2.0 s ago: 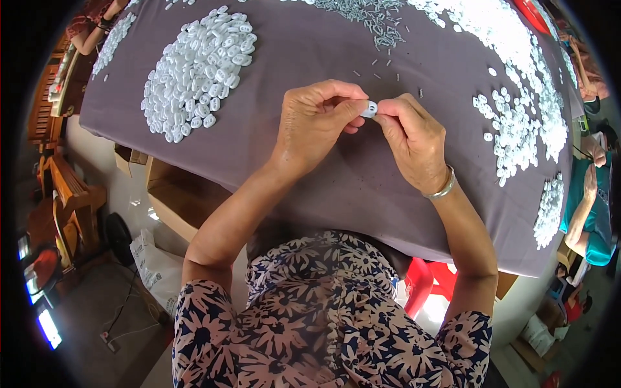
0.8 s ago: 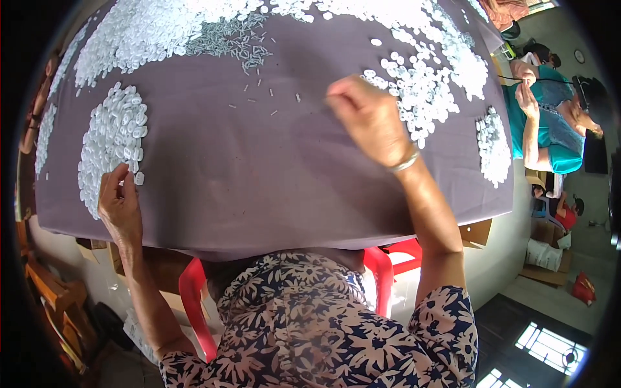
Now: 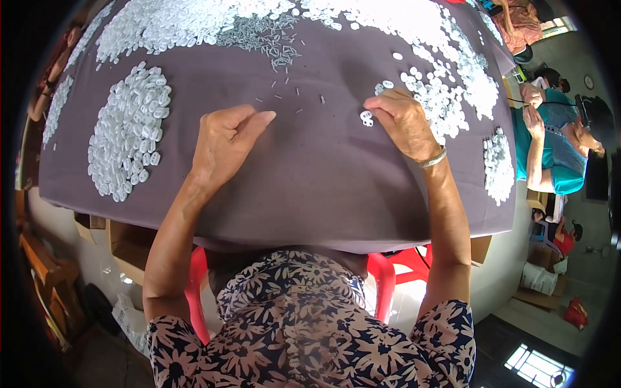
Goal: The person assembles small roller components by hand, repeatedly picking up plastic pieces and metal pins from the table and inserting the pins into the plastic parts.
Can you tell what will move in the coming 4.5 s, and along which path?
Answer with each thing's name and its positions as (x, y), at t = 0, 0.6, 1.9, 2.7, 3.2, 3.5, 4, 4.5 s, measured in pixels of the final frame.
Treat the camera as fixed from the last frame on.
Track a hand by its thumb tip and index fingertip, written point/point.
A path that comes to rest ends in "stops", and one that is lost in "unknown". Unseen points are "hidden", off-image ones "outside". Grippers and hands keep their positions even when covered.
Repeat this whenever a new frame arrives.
white plastic roller base: (366, 115) hidden (273, 107) (274, 108) (263, 109) (261, 107) (266, 108) (277, 114)
small metal pin: (299, 111) (299, 111) (299, 111) (299, 111) (299, 111) (299, 111) (285, 109) (271, 107)
left hand: (265, 113)/(239, 133) (266, 115)/(252, 135) (266, 112)/(254, 81) (265, 113)/(255, 87) (256, 111)/(252, 91) (255, 110)/(249, 89) (258, 111)/(250, 89) (269, 117)/(258, 92)
right hand: (379, 106)/(375, 102) (370, 122)/(376, 121) (274, 107)/(271, 103) (276, 109)/(270, 110) (290, 92)/(285, 91) (337, 73)/(337, 71) (307, 107)/(305, 104) (279, 101)/(275, 99)

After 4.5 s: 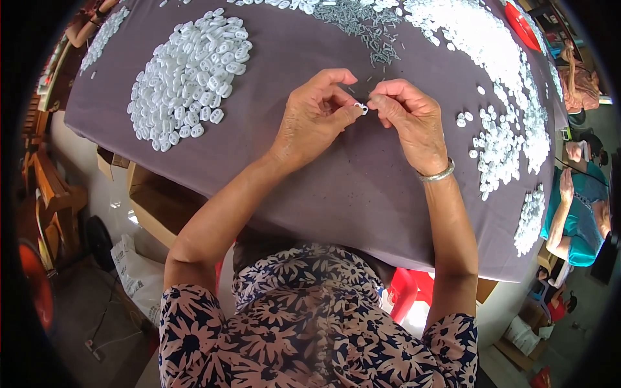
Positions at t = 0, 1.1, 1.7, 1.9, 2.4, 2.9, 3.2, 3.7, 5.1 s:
white plastic roller base: (362, 109) (363, 115) (349, 107) (358, 114) (360, 113) (363, 111) stops
white oval plastic cap: (440, 137) (440, 137) (440, 137) (440, 137) (440, 138) (405, 111) (367, 87) (365, 92) (359, 102)
left hand: (358, 111)/(353, 82) (358, 115)/(352, 88) (351, 111)/(346, 113) (355, 114)/(348, 105) (357, 114)/(349, 86) (360, 112)/(352, 82) (358, 107)/(348, 78) stops
right hand: (375, 100)/(371, 96) (366, 105)/(364, 108) (363, 101)/(366, 102) (410, 94)/(404, 94) (440, 142)/(441, 133) (411, 109)/(410, 104) (375, 82)/(374, 78) (374, 86)/(373, 84) (364, 107)/(364, 99)

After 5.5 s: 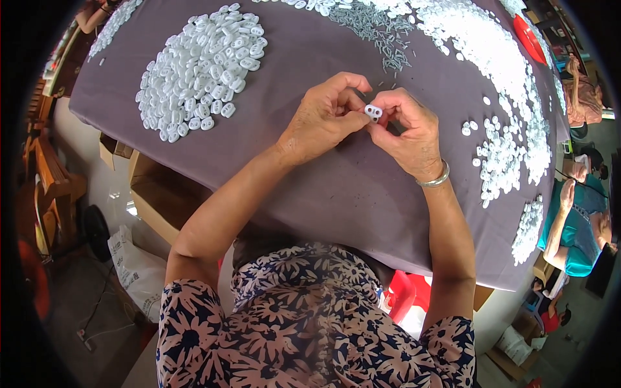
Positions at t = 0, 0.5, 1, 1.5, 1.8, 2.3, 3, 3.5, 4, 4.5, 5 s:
white plastic roller base: (373, 114) (371, 117) (372, 127) (367, 132) (329, 113) (263, 88) hidden hidden hidden hidden hidden
white oval plastic cap: (373, 112) (371, 115) (372, 127) (368, 132) (330, 113) (264, 88) hidden hidden hidden hidden hidden
white plastic roller base: (466, 125) (466, 125) (466, 125) (466, 125) (466, 125) (466, 125) (466, 125) (466, 125) (466, 125) (466, 125) (457, 135)
left hand: (368, 115)/(369, 90) (369, 116)/(370, 95) (367, 120)/(380, 103) (363, 124)/(382, 104) (362, 123)/(380, 101) (260, 82)/(264, 74) (318, 114)/(320, 108) (319, 117)/(321, 111) (324, 117)/(326, 113) (328, 119)/(330, 113) (342, 122)/(347, 116)
right hand: (373, 120)/(375, 105) (370, 122)/(375, 105) (361, 129)/(379, 124) (359, 134)/(376, 135) (358, 134)/(374, 137) (393, 104)/(397, 119) (394, 376)/(446, 360) (418, 361)/(460, 343) (462, 118)/(457, 119) (454, 116)/(460, 123) (456, 132)/(460, 133)

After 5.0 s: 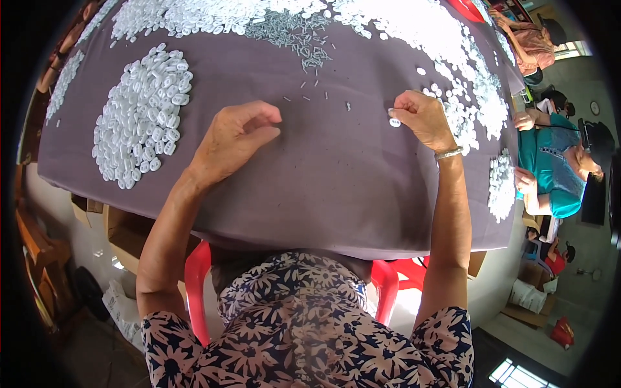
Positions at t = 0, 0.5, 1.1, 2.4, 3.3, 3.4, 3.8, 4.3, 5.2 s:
white plastic roller base: (392, 113) (326, 111) (292, 117) (288, 119) (278, 110) (278, 111) (283, 112) stops
small metal pin: (303, 84) (303, 84) (303, 84) (303, 84) (297, 97) (297, 99) (294, 104) stops
left hand: (273, 132)/(276, 125) (297, 121)/(302, 98) (294, 123)/(299, 112) (289, 126)/(292, 117) (287, 111)/(279, 91) (288, 112)/(279, 92) (289, 113)/(281, 93) (292, 116)/(278, 90) (283, 113)/(264, 89)
right hand: (395, 110)/(400, 110) (338, 110)/(338, 108) (308, 113)/(303, 115) (305, 125)/(302, 127) (311, 83)/(313, 84) (306, 87)/(305, 90) (300, 98)/(295, 98) (297, 101)/(294, 106) (291, 102)/(293, 103)

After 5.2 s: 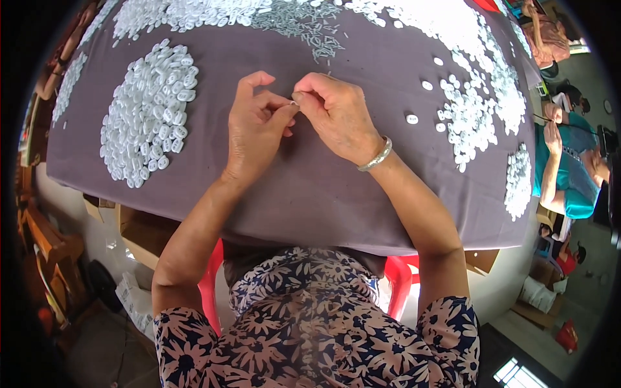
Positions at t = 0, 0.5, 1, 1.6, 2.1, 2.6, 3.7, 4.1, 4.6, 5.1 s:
white plastic roller base: (294, 105) (300, 107) (299, 106) (302, 108) (305, 108) (309, 108) (308, 107) (305, 109) stops
white oval plastic cap: (411, 119) (411, 119) (411, 122) (406, 125) (402, 128) (387, 113) (305, 96) (301, 102) (307, 107) (304, 112)
left hand: (294, 106)/(273, 81) (296, 109)/(282, 84) (296, 106)/(279, 81) (298, 110)/(285, 84) (301, 109)/(289, 85) (305, 110)/(293, 84) (303, 109)/(290, 85) (302, 109)/(288, 84) (304, 113)/(294, 87) (302, 112)/(299, 87)
right hand: (301, 94)/(304, 95) (413, 101)/(409, 98) (413, 122)/(417, 119) (423, 130)/(420, 127) (403, 129)/(406, 117) (388, 117)/(387, 109) (314, 92)/(308, 89) (310, 101)/(305, 96) (315, 114)/(309, 101) (307, 122)/(304, 104)

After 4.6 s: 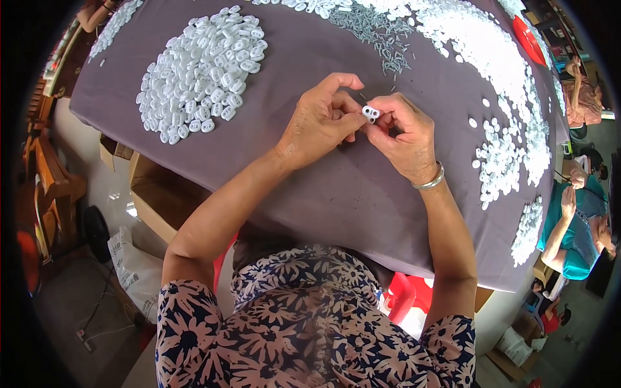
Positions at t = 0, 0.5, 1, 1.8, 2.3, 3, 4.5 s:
white plastic roller base: (370, 115) (366, 118) (371, 131) (369, 140) (367, 142) hidden hidden
white oval plastic cap: (371, 113) (366, 116) (371, 131) (369, 140) (367, 142) hidden hidden
left hand: (366, 118)/(361, 91) (363, 116)/(366, 92) (366, 125)/(377, 103) (366, 132)/(384, 109) (363, 137)/(383, 116) (227, 74)/(228, 70) (363, 111)/(338, 135)
right hand: (372, 121)/(372, 107) (364, 127)/(368, 109) (363, 134)/(376, 124) (363, 140)/(380, 143) (356, 146)/(376, 146) (369, 128)/(388, 139) (475, 150)/(479, 150)

